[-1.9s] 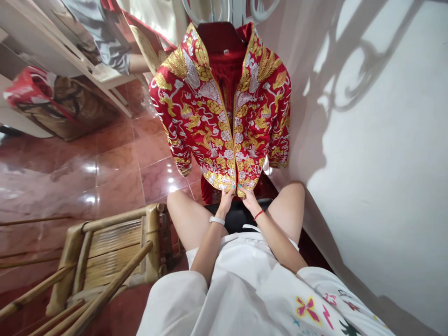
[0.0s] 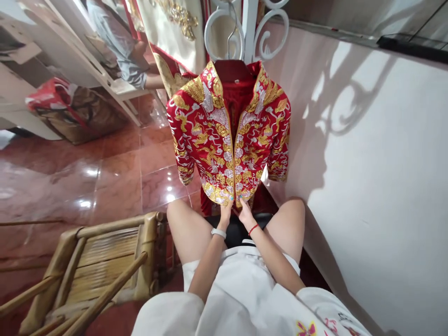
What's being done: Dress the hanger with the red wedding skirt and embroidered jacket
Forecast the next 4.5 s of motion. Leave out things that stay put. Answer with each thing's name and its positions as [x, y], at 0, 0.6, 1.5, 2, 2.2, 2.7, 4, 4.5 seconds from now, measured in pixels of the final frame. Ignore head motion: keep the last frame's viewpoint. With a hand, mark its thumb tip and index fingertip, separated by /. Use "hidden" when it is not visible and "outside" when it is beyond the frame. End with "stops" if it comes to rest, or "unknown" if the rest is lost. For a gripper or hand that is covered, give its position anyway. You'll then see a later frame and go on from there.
red and gold embroidered jacket: [231, 138] [231, 136] [233, 134] [233, 131] [233, 130] [231, 135] [230, 130] [232, 128]
left hand: [234, 199]/[232, 196] [235, 200]/[234, 201] [235, 198]/[234, 198] [237, 201]/[228, 196] [236, 195]/[236, 195] [236, 189]/[234, 190] [171, 112]/[170, 112] [165, 91]/[173, 96]
right hand: [240, 199]/[241, 199] [236, 203]/[235, 205] [235, 188]/[241, 192] [235, 190]/[242, 195] [234, 193]/[241, 198] [231, 160]/[236, 166] [278, 88]/[275, 92] [280, 84]/[278, 87]

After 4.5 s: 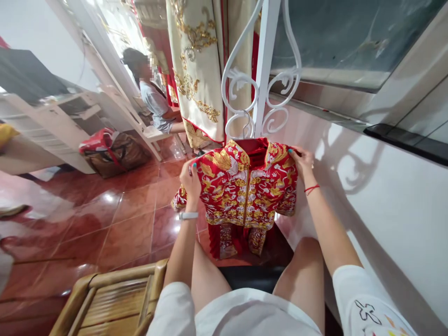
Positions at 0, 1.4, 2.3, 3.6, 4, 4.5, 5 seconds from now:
left hand: [194, 161]/[198, 161] [247, 185]/[248, 185] [198, 169]/[200, 166] [219, 212]/[214, 210] [212, 218]/[206, 215] [191, 200]/[184, 196] [201, 172]/[199, 165]
right hand: [287, 149]/[285, 148] [247, 177]/[254, 183] [290, 157]/[290, 158] [270, 199]/[277, 197] [273, 206]/[278, 203] [297, 174]/[299, 173] [282, 147]/[279, 149]

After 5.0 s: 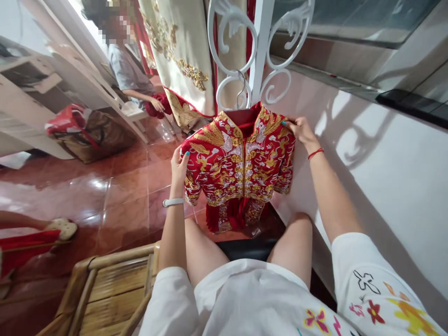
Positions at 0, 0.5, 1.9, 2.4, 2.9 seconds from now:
red and gold embroidered jacket: [240, 159] [238, 158] [238, 162] [239, 169] [236, 161]
left hand: [190, 154]/[188, 146] [189, 157]/[186, 150] [245, 144]/[247, 143] [217, 152]/[221, 152] [208, 174]/[204, 159]
right hand: [280, 123]/[276, 126] [268, 138]/[277, 123] [241, 148]/[241, 151] unknown

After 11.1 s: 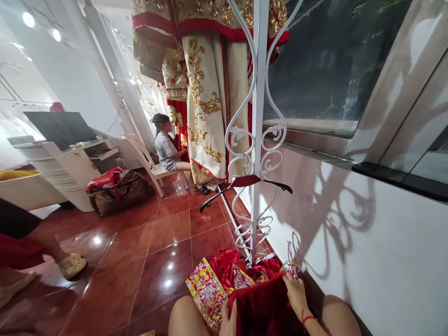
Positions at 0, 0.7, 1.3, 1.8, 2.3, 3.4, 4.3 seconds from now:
red pleated wedding skirt: [245, 291] [241, 260] [245, 246] [253, 254] [253, 249] [253, 249] [244, 240]
left hand: [235, 333]/[235, 302] [196, 228]/[204, 212] [204, 196]/[206, 188] [225, 197]/[226, 189] [218, 194]/[222, 190] [218, 196]/[222, 193] [239, 273]/[234, 258]
right hand: [292, 287]/[279, 280] [288, 206]/[293, 188] [297, 206]/[296, 188] [300, 209]/[298, 190] unknown

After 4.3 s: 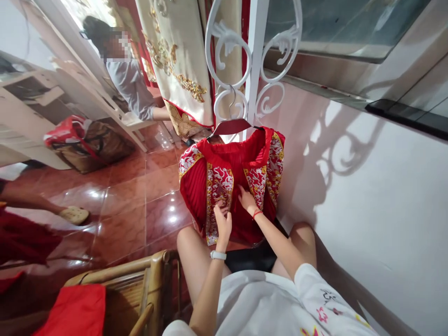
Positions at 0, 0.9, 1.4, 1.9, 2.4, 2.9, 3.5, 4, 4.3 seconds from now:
red pleated wedding skirt: [233, 189] [233, 186] [233, 184] [233, 184] [235, 181] stops
left hand: [228, 213]/[224, 202] [244, 220]/[246, 216] [245, 220]/[247, 219] [246, 221]/[246, 220] [245, 223]/[246, 223] [246, 224]/[249, 224] stops
right hand: [240, 197]/[237, 187] [247, 212]/[244, 214] [243, 212]/[245, 212] [234, 248]/[232, 251] [246, 219]/[247, 223] [246, 219]/[247, 222] [248, 220]/[248, 222] [249, 222]/[252, 227] [245, 221]/[254, 224]

